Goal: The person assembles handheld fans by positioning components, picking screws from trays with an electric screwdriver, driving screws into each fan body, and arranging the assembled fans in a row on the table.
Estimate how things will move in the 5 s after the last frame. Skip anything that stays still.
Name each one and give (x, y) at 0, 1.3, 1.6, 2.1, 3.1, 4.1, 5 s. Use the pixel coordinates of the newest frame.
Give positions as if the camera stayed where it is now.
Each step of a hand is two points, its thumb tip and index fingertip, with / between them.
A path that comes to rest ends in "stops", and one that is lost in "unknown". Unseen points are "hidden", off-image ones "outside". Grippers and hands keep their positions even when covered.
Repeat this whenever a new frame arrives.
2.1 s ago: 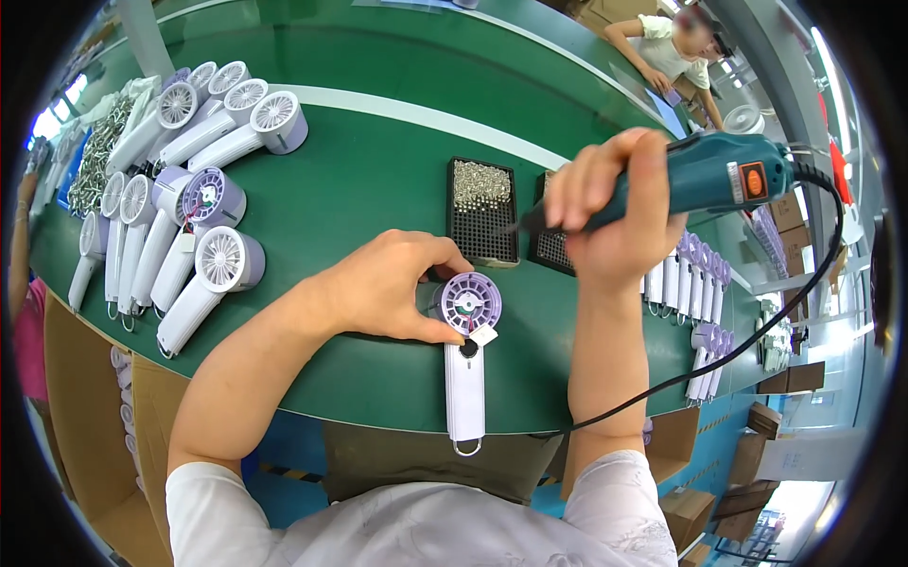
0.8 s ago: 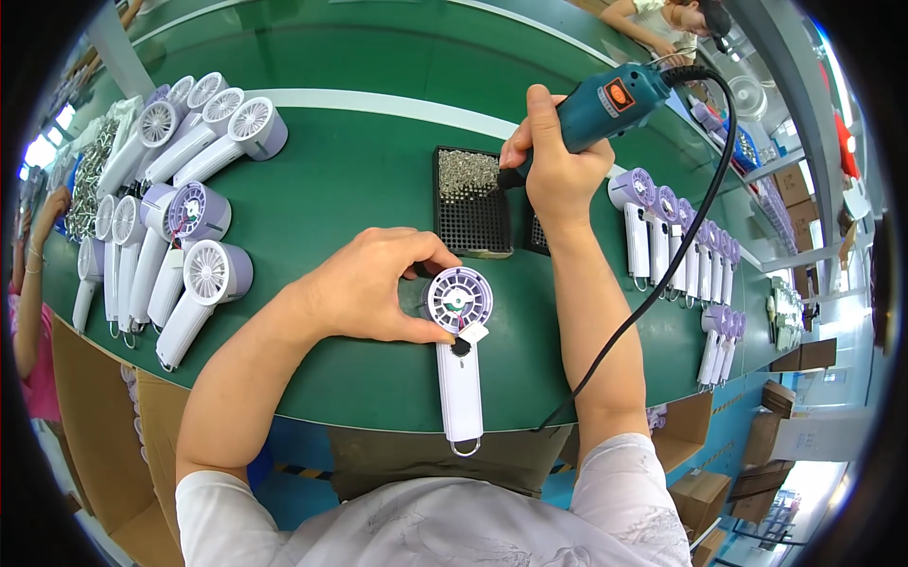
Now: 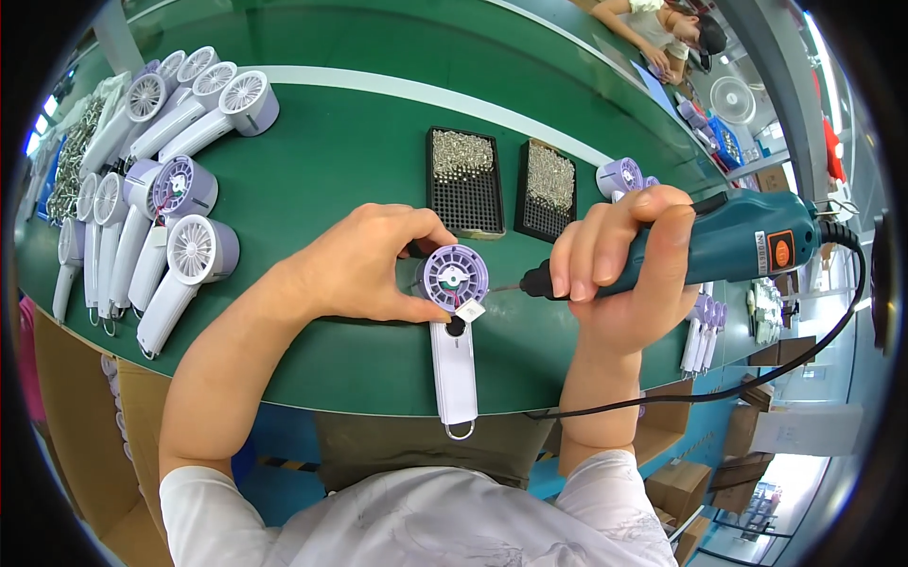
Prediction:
teal electric screwdriver: (688, 245) (680, 307) (684, 318) (682, 316) (693, 290) (622, 229) (603, 228)
left hand: (440, 316)/(447, 250) (454, 301)/(461, 253) (454, 291)/(459, 271) (453, 289)/(458, 278) (437, 311)/(480, 251) (430, 309)/(459, 246) (447, 300)/(473, 237)
right hand: (670, 212)/(643, 200) (731, 314)/(679, 269) (730, 327)/(675, 281) (714, 326)/(658, 267) (702, 281)/(655, 240) (534, 211)/(540, 200) (558, 213)/(555, 201)

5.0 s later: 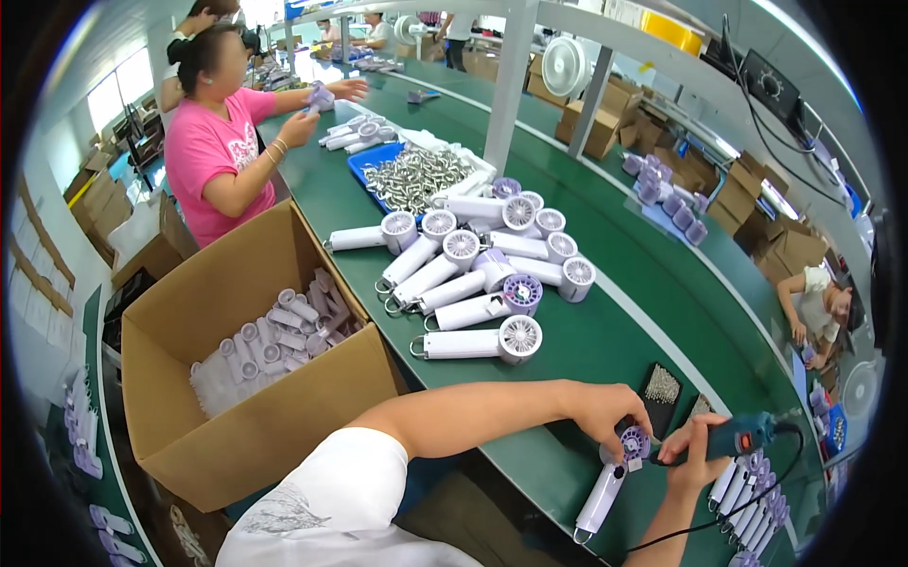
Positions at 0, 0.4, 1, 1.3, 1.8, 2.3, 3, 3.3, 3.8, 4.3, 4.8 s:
teal electric screwdriver: (721, 441) (618, 508) (644, 558) outside outside (734, 543) (584, 516) (589, 524) (715, 508) (762, 389) (745, 380)
white and purple handheld fan: (614, 475) (618, 453) (662, 527) outside (727, 561) outside stops
white and purple handheld fan: (490, 342) (490, 342) (490, 342) (490, 342) (490, 342) (487, 328) (615, 414) (613, 421) (642, 388) (626, 374) (626, 375)
left hand: (612, 461)/(646, 434) (604, 447)/(633, 418) (620, 442)/(652, 421) (619, 439)/(644, 425) (582, 484)/(595, 479) (463, 347)/(477, 316) (613, 434)/(609, 420) (622, 459)/(626, 432) (643, 425)/(638, 421) (626, 397)/(611, 398) (625, 402)/(611, 401)
right hand: (704, 426)/(706, 420) (605, 512)/(632, 498) outside/(660, 562) outside outside (727, 511)/(738, 507) (597, 490)/(639, 481) (608, 496)/(644, 484) (679, 488)/(706, 470) (757, 365)/(744, 368) (742, 356)/(729, 357)

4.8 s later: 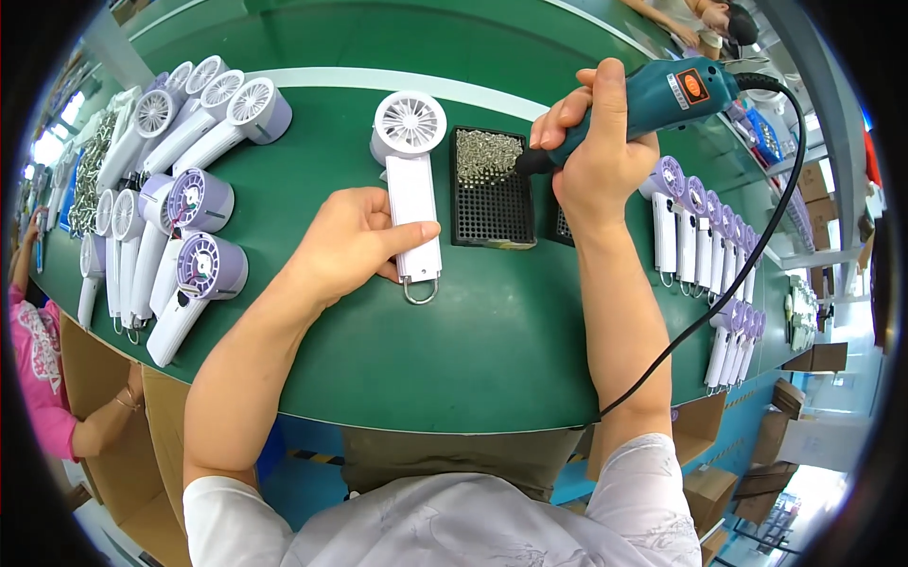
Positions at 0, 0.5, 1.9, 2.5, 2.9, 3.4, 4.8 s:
teal electric screwdriver: (636, 106) (629, 108) (650, 212) (609, 225) (591, 256) (563, 275) (498, 221)
white and purple handheld fan: (411, 184) (412, 185) (408, 182) (412, 180) (414, 181) (417, 179) (420, 334)
left hand: (432, 226)/(419, 228) (435, 228)/(420, 227) (434, 220)/(422, 226) (438, 220)/(424, 229) (439, 221)/(422, 233) (444, 222)/(421, 232) (422, 384)/(392, 368)
right hand: (606, 67)/(578, 76) (598, 70)/(573, 80) (575, 199)/(532, 158) (490, 222)/(493, 184) (497, 267)/(501, 201) (470, 284)/(469, 260) (462, 269)/(469, 263)

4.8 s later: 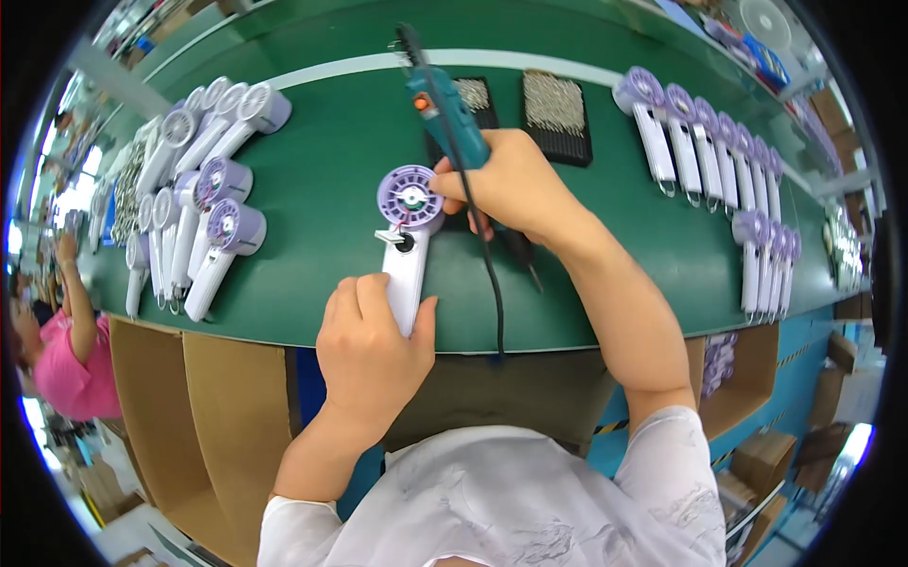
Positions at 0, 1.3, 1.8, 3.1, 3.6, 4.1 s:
teal electric screwdriver: (461, 139) (424, 122) (460, 132) (616, 7) (580, 11) (553, 15)
white and purple handheld fan: (407, 248) (388, 269) (419, 270) (439, 273) (446, 269) (446, 268)
left hand: (421, 303)/(385, 282) (376, 232)/(364, 179) (422, 231)/(396, 177) (421, 259)/(445, 189) (430, 257)/(444, 193) (430, 256)/(444, 192)
right hand: (434, 184)/(446, 183) (412, 199)/(436, 210) (441, 197)/(472, 203) outside unknown

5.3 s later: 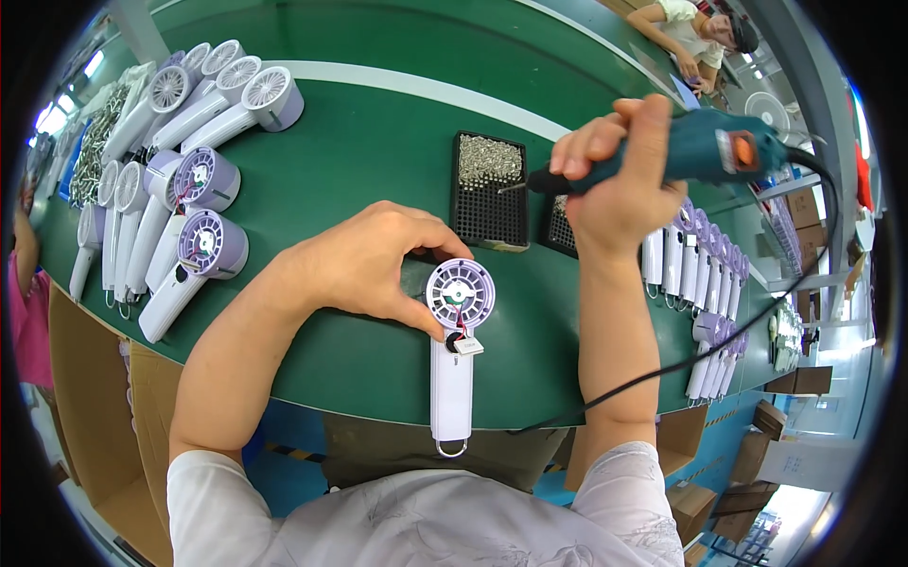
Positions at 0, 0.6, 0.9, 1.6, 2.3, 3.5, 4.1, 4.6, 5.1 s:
teal electric screwdriver: (667, 152) (668, 226) (648, 217) (534, 247) (748, 244) hidden (705, 217) (702, 204) (731, 247)
white and purple handheld fan: (454, 349) (454, 349) (453, 348) (446, 384) (463, 343) (458, 344) (459, 344) (461, 345) (471, 346)
left hand: (439, 331)/(465, 264) (438, 332)/(461, 264) (438, 329)/(463, 262) (428, 298)/(447, 251) (443, 335)/(466, 265) (438, 337)/(461, 265) unknown
right hand: (656, 102)/(619, 102) (692, 207)/(576, 183) (639, 202)/(536, 194) (388, 286)/(414, 277) (736, 201)/(717, 190) unknown

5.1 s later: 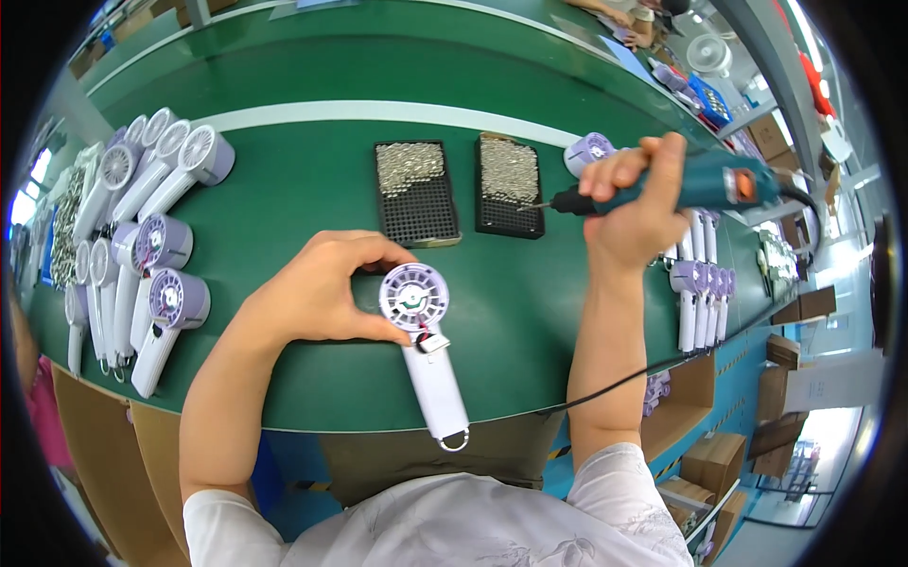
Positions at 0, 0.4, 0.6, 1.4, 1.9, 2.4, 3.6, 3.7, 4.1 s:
teal electric screwdriver: (674, 186) (639, 269) (626, 268) (530, 182) (510, 174) (551, 73) (485, 82) (488, 84) (533, 94)
white and purple handheld fan: (424, 346) (443, 348) stops
left hand: (407, 340)/(413, 268) (424, 339)/(429, 269) (424, 337)/(428, 269) (424, 337)/(419, 269) (424, 337)/(415, 272) (425, 339)/(430, 270) stops
right hand: (674, 141)/(644, 140) (618, 239)/(552, 203) (554, 236)/(530, 204) (407, 192)/(427, 188) (397, 202)/(417, 197) (498, 39)/(479, 53) (422, 72)/(425, 89) (427, 72)/(428, 85) (471, 67)/(464, 78)

